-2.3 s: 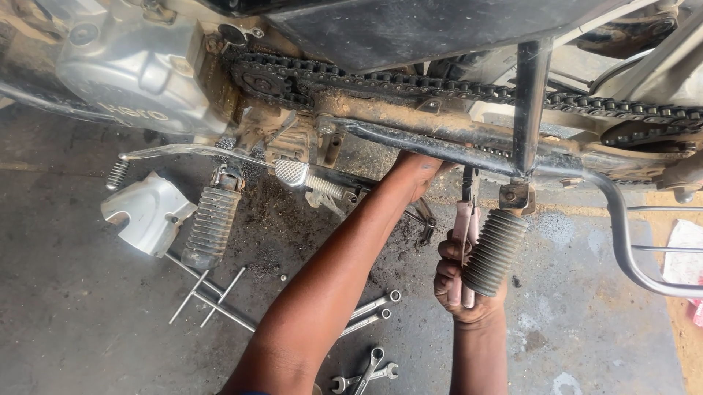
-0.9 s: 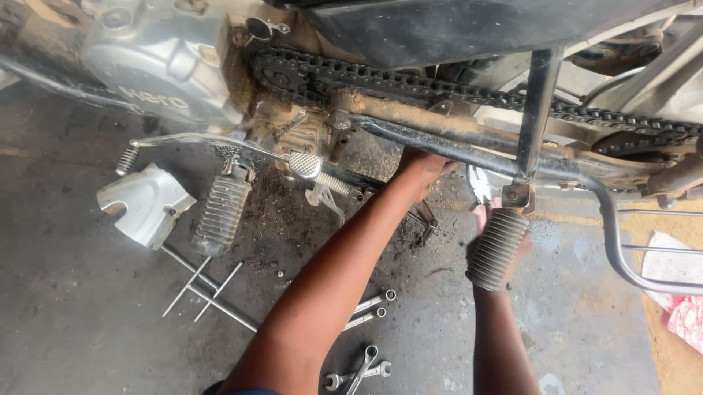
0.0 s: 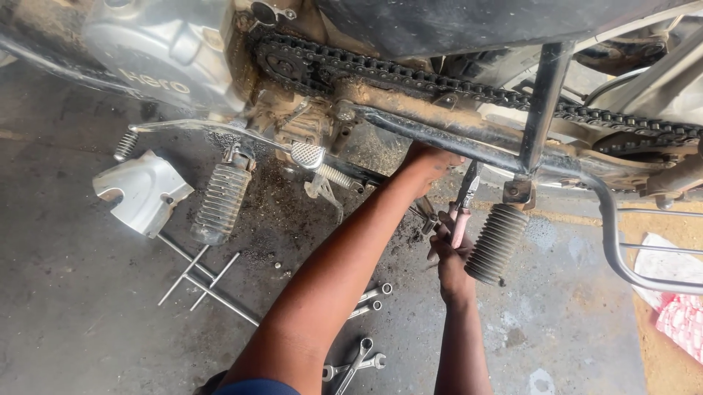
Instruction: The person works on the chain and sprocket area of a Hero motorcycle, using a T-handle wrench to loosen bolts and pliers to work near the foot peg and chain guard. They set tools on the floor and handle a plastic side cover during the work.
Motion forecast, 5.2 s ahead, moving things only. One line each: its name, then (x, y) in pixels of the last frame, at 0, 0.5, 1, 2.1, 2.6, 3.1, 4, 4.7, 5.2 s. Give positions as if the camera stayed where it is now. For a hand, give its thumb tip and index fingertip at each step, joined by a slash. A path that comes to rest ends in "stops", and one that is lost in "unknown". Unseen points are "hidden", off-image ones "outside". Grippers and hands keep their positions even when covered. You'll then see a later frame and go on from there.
pink-handled pliers: (462, 211) (460, 208) (460, 208) (458, 218) (469, 218) (475, 212) (452, 229) (452, 232) (453, 236)
motorcycle drive chain: (472, 91) (474, 90) (474, 91) (473, 95) (486, 94) (488, 88) (482, 90) (482, 89) (481, 84)
left hand: (464, 159)/(461, 150) (470, 160)/(465, 143) (470, 161)/(464, 147) (475, 152)/(466, 144) (477, 158)/(472, 149) (477, 156)/(473, 154) (487, 159)/(472, 154) (481, 168)/(467, 152) (484, 178)/(479, 173)
right hand: (435, 242)/(441, 216) (440, 228)/(446, 210) (438, 230)/(444, 210) (435, 246)/(434, 226) (454, 252)/(462, 210) (464, 236)/(465, 214) (443, 274)/(444, 251) (443, 274)/(444, 255) (445, 274)/(447, 261)

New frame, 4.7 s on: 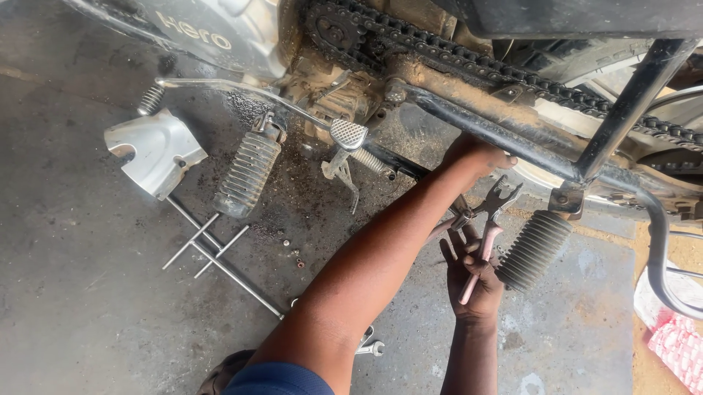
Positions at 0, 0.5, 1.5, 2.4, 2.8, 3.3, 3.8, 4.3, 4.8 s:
pink-handled pliers: (481, 225) (482, 228) (482, 228) (498, 202) (488, 204) (491, 191) (478, 189) (480, 206) (495, 196)
motorcycle drive chain: (522, 80) (524, 73) (519, 66) (525, 77) (512, 65) (522, 61) (507, 57) (504, 78) (509, 64)
left hand: (509, 163)/(495, 146) (514, 173)/(508, 167) (522, 138)/(503, 126) (506, 145)/(492, 145) (502, 135)/(491, 126) (499, 127)/(490, 121) (485, 132)/(471, 121) (480, 132)/(469, 112) (478, 136)/(472, 129)
right hand: (468, 266)/(470, 247) (470, 267)/(473, 253) (475, 263)/(477, 252) (479, 198)/(478, 193) (489, 198)/(488, 188) (477, 189)/(479, 180) (477, 175)/(466, 178) (458, 194)/(465, 186) (488, 225)/(490, 189)

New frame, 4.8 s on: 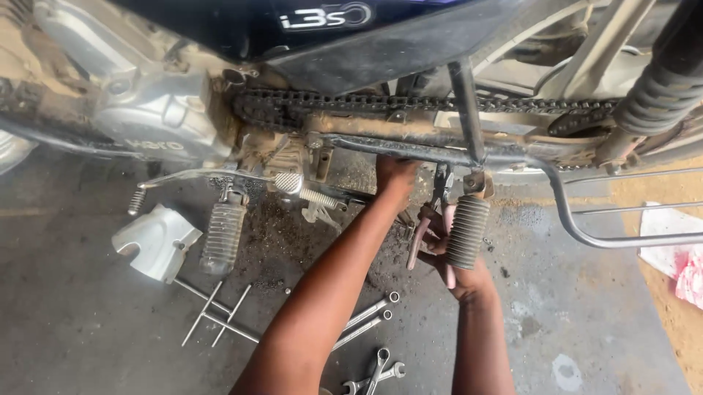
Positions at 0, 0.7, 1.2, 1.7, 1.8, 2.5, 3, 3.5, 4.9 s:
pink-handled pliers: (436, 214) (432, 214) (430, 215) (430, 215) (433, 216) (445, 214) (437, 238) (448, 204) (441, 217)
left hand: (418, 165)/(412, 160) (430, 163)/(424, 163) (429, 163)/(421, 164) (429, 163)/(423, 162) (430, 162)/(424, 162) (430, 165)/(426, 165) (429, 164)/(426, 161) (424, 164)/(422, 172) (431, 168)/(425, 166)
right hand: (435, 240)/(432, 209) (428, 247)/(423, 223) (422, 246)/(425, 236) (425, 247)/(424, 239) (425, 247)/(426, 239) (439, 244)/(438, 224) (437, 262)/(431, 242) (439, 210)/(436, 202) (435, 245)/(428, 234)

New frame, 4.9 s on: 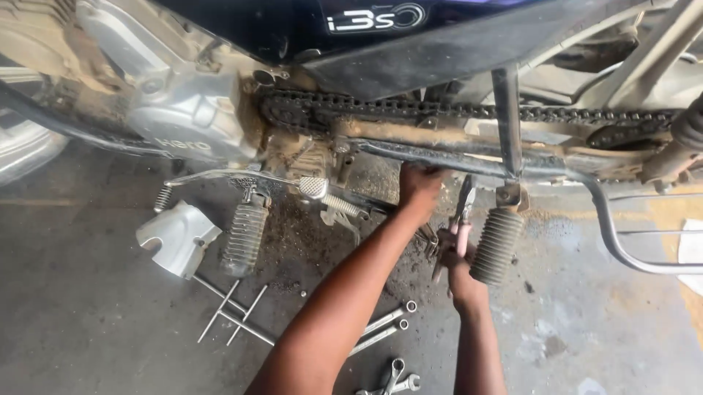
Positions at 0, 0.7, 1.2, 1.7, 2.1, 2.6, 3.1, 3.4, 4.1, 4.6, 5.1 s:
pink-handled pliers: (459, 224) (461, 226) (458, 229) (454, 222) (457, 228) (453, 235) (465, 227) (466, 226) (455, 232) (447, 236) (461, 229)
right hand: (453, 253)/(446, 241) (460, 257)/(457, 217) (461, 263)/(458, 251) (438, 254)/(434, 255) (450, 258)/(450, 251) (441, 272)/(439, 249) (449, 254)/(459, 221) (457, 251)/(465, 220) (465, 247)/(471, 222) (440, 267)/(439, 239) (452, 245)/(447, 231)

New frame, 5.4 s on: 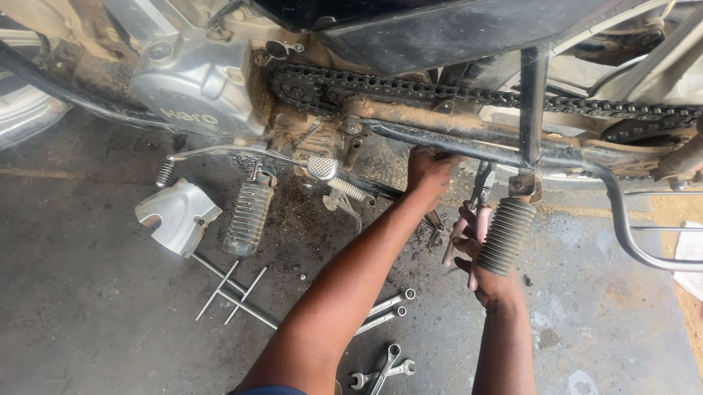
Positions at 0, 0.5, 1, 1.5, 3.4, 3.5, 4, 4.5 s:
pink-handled pliers: (477, 212) (471, 208) (477, 205) (484, 206) (455, 246) stops
left hand: (465, 154)/(462, 153) (464, 157)/(461, 155) (464, 158)/(458, 160) (463, 160)/(457, 162) (334, 303)/(346, 269) (321, 315)/(332, 282) (287, 349)/(297, 314) (282, 346)/(288, 313)
right hand: (458, 241)/(461, 218) (459, 229)/(460, 200) (470, 219)/(457, 222) (467, 210)/(472, 196) unknown

